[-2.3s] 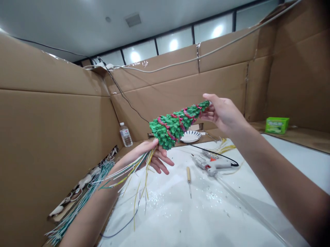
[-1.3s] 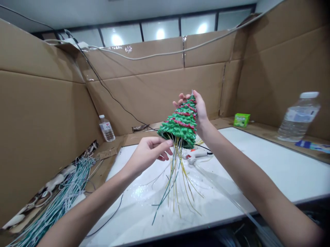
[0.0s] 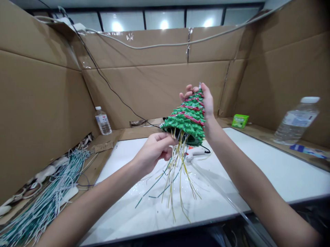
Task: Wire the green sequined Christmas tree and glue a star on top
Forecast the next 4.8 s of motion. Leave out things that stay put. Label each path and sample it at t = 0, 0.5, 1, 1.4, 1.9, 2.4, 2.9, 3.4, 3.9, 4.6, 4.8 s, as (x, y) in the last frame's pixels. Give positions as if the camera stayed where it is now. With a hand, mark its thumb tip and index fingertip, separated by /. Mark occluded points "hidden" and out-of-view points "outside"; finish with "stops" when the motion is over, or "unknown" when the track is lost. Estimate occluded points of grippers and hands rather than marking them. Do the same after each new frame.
green sequined Christmas tree with wires: (189, 119) (190, 120) (191, 120) (192, 120) (193, 119) (193, 119) (193, 119) (194, 119) (197, 118) stops
left hand: (179, 142)/(174, 144) (182, 147)/(182, 147) (180, 146)/(178, 150) (182, 148)/(179, 148) (181, 149)/(179, 149) (181, 148)/(178, 147) (180, 149)/(178, 147) (179, 149)/(178, 147) (182, 152)/(184, 148) stops
right hand: (201, 82)/(199, 92) (201, 82)/(200, 91) (202, 81)/(202, 90) (203, 80)/(203, 89) (205, 79)/(205, 89) (205, 76)/(204, 89) (204, 77)/(203, 89) (206, 76)/(205, 89) (210, 74)/(208, 87) stops

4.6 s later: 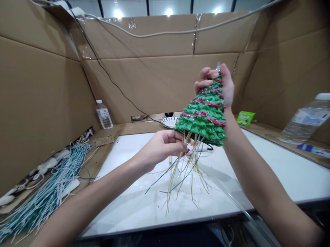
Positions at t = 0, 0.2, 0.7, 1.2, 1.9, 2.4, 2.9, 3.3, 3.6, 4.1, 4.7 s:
green sequined Christmas tree with wires: (206, 112) (206, 112) (205, 112) (206, 112) (205, 112) (204, 113) (201, 113) (200, 113) stops
right hand: (222, 61)/(221, 78) (222, 60)/(219, 78) (221, 62)/(218, 79) (223, 61)/(219, 78) (222, 62)/(217, 78) (221, 63)/(216, 79) (219, 61)/(215, 79) (219, 63)/(212, 80) (218, 62)/(211, 81) (216, 64)/(210, 81) (215, 64)/(209, 82)

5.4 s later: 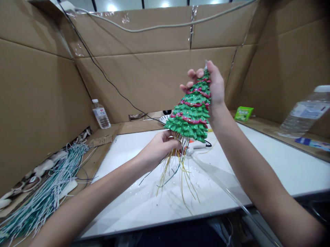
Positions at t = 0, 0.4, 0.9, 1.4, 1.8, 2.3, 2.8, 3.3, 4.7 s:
green sequined Christmas tree with wires: (193, 110) (191, 111) (188, 109) (192, 105) (188, 109) (180, 104) (178, 100) (177, 98) (186, 107)
left hand: (184, 148)/(182, 140) (187, 150)/(183, 141) (179, 137)/(176, 128) (181, 139)/(167, 106) (184, 134)/(167, 108) (176, 130)/(159, 100) (173, 125)/(159, 91) (173, 121)/(168, 83) (175, 120)/(174, 104)
right hand: (209, 60)/(203, 77) (208, 60)/(202, 77) (213, 56)/(204, 74) (235, 39)/(217, 66) (225, 49)/(212, 70) (216, 54)/(202, 71) (211, 56)/(200, 70) (204, 64)/(200, 72) (218, 56)/(221, 57)

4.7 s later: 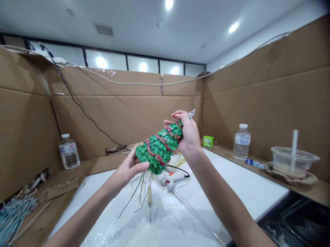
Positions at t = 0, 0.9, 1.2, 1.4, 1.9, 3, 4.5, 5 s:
green sequined Christmas tree with wires: (159, 148) (158, 147) (158, 145) (156, 145) (155, 143) (149, 146) (153, 143) (155, 144)
left hand: (151, 161)/(150, 144) (154, 170)/(145, 142) (158, 172)/(143, 140) (156, 170)/(136, 134) (147, 162)/(133, 134) (129, 159)/(139, 168) (143, 161)/(134, 137) (144, 167)/(133, 133)
right hand: (175, 115)/(178, 115) (177, 114)/(176, 113) (180, 114)/(178, 113) (180, 114)/(176, 113) (180, 115)/(175, 114) (183, 118)/(174, 117) (176, 121)/(180, 120) (180, 123)/(184, 122)

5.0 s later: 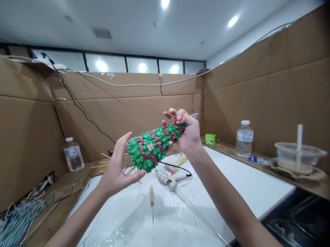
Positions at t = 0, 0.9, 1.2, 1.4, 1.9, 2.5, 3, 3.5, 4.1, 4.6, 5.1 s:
left hand: (144, 168)/(132, 134) (146, 170)/(131, 135) (140, 163)/(131, 139) (143, 164)/(130, 137) (154, 176)/(138, 136) (146, 167)/(135, 137) (140, 162)/(130, 147) (147, 167)/(128, 136) (146, 171)/(136, 134) (145, 181)/(138, 136) (149, 183)/(138, 134)
right hand: (178, 122)/(181, 122) (180, 123)/(179, 122) (178, 114)/(176, 115) (179, 111)/(176, 112) (179, 109)/(176, 111) (177, 110)/(176, 112) (177, 119)/(179, 113) (177, 120)/(179, 114) (179, 123)/(181, 116) (182, 124)/(182, 115) (184, 123)/(183, 115)

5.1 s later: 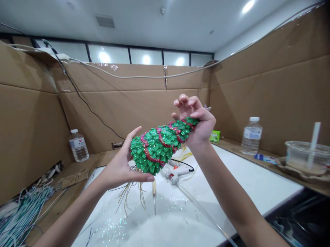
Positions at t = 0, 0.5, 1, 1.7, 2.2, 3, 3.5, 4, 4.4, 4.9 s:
left hand: (153, 176)/(142, 127) (156, 176)/(143, 127) (153, 177)/(140, 127) (139, 179)/(141, 132) (136, 175)/(142, 133) (152, 178)/(144, 131) (156, 175)/(141, 127) (158, 173)/(139, 126) (157, 171)/(138, 124) (155, 167)/(137, 125)
right hand: (191, 116)/(191, 107) (192, 110)/(191, 107) (187, 108)/(187, 107) (185, 98)/(178, 102) (188, 96)/(177, 102) (190, 100)/(181, 102) (192, 102)/(183, 103) (194, 102)/(184, 103) stops

